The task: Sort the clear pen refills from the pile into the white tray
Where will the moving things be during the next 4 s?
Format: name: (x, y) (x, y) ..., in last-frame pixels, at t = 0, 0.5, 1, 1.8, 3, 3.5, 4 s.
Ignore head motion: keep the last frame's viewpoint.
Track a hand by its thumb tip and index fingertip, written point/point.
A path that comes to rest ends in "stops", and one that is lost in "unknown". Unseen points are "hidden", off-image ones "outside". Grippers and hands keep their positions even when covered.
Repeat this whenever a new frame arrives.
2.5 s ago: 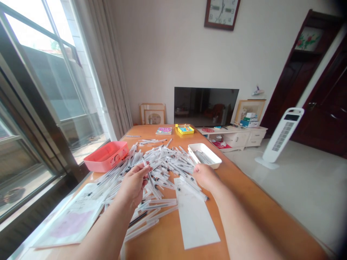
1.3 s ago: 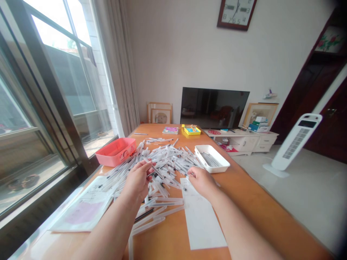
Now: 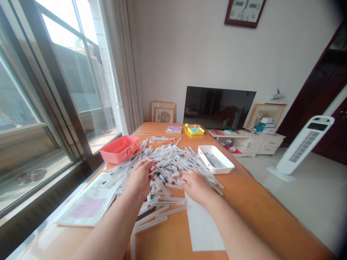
clear pen barrel: (153, 168) (154, 168) (155, 168) (158, 170) (162, 169) (164, 169) (165, 169)
left hand: (157, 162)/(154, 159) (157, 162)/(154, 160) (158, 162)/(155, 160) (158, 161)/(156, 162) (165, 161)/(163, 165) (168, 162)/(166, 164) (169, 161)/(166, 164)
right hand: (183, 181)/(184, 185) (183, 182)/(179, 182) (184, 185)/(181, 182) (182, 171)/(181, 173) (182, 171)/(182, 172) (183, 169)/(184, 171) unknown

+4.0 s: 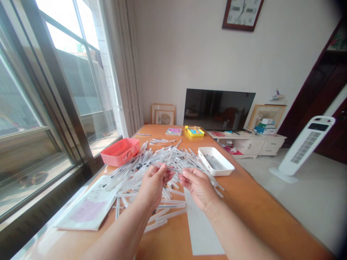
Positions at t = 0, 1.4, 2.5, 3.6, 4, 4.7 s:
clear pen barrel: (165, 171) (151, 168) hidden hidden hidden hidden
thin clear pen refill: (178, 173) (219, 164) hidden hidden hidden hidden
clear pen barrel: hidden hidden hidden (155, 180) (158, 173) (160, 175)
left hand: (169, 164)/(166, 166) (156, 161)/(154, 162) (155, 174)/(155, 176) (153, 186)/(156, 186) (158, 176)/(159, 177) (162, 178)/(162, 179)

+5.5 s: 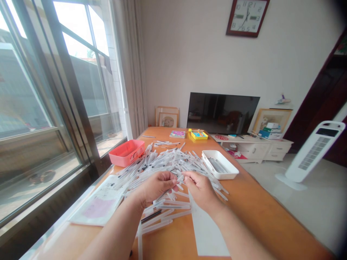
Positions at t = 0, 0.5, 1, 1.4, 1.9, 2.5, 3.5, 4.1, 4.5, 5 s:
left hand: (180, 181)/(178, 186) (177, 175)/(173, 177) (175, 174)/(173, 177) (177, 175)/(175, 178) (180, 177)/(179, 182) (181, 178)/(181, 183) (181, 181)/(181, 185) (183, 185)/(182, 189) stops
right hand: (188, 178)/(181, 174) (184, 183)/(181, 183) (179, 186)/(179, 186) (183, 179)/(183, 181) (191, 174)/(190, 172) (187, 175)/(186, 174) (186, 178)/(184, 176) (186, 178)/(189, 186) (189, 172)/(191, 186) (187, 175)/(194, 187)

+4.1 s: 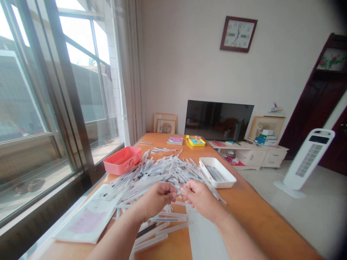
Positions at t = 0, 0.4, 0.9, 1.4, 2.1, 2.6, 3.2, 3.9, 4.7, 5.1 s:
right hand: (182, 188)/(185, 196) (186, 181)/(188, 196) (183, 184)/(190, 197) unknown

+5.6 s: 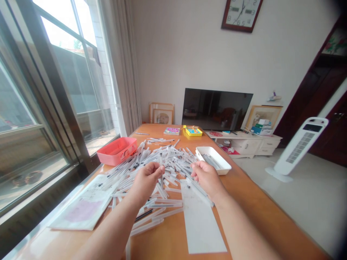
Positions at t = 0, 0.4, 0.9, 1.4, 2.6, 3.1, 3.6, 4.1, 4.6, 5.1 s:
clear pen barrel: (162, 176) (153, 171) (152, 171) (152, 171) (149, 170) (149, 170) (149, 170) (150, 168) (154, 170) (156, 170)
left hand: (166, 167)/(163, 173) (157, 161)/(154, 168) (156, 162)/(153, 168) (156, 162)/(153, 168) (153, 161)/(150, 168) (153, 162)/(151, 168) (153, 161)/(151, 168) (152, 161)/(151, 166) (157, 162)/(154, 168) (159, 163)/(155, 168)

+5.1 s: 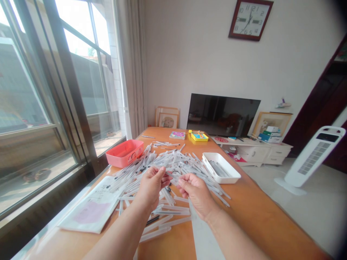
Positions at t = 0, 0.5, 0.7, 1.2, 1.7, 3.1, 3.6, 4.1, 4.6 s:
clear pen barrel: (165, 174) (167, 174) (167, 173) (166, 173) (167, 174) (157, 173) (151, 171) hidden hidden
thin clear pen refill: (175, 176) (176, 177) (176, 176) (177, 176) (180, 176) (222, 172) hidden hidden hidden
left hand: (168, 167)/(164, 173) (171, 168)/(166, 173) (170, 168)/(166, 173) (169, 167)/(167, 171) (170, 168)/(168, 172) (164, 167)/(160, 169) (157, 166)/(155, 167) (154, 180)/(157, 177) (159, 183)/(160, 181)
right hand: (179, 179)/(179, 181) (181, 180)/(181, 182) (181, 180)/(181, 182) (181, 179)/(181, 180) (184, 179)/(184, 180) (228, 174)/(226, 176) (228, 171)/(227, 169) (200, 176)/(199, 178) (195, 179)/(193, 181)

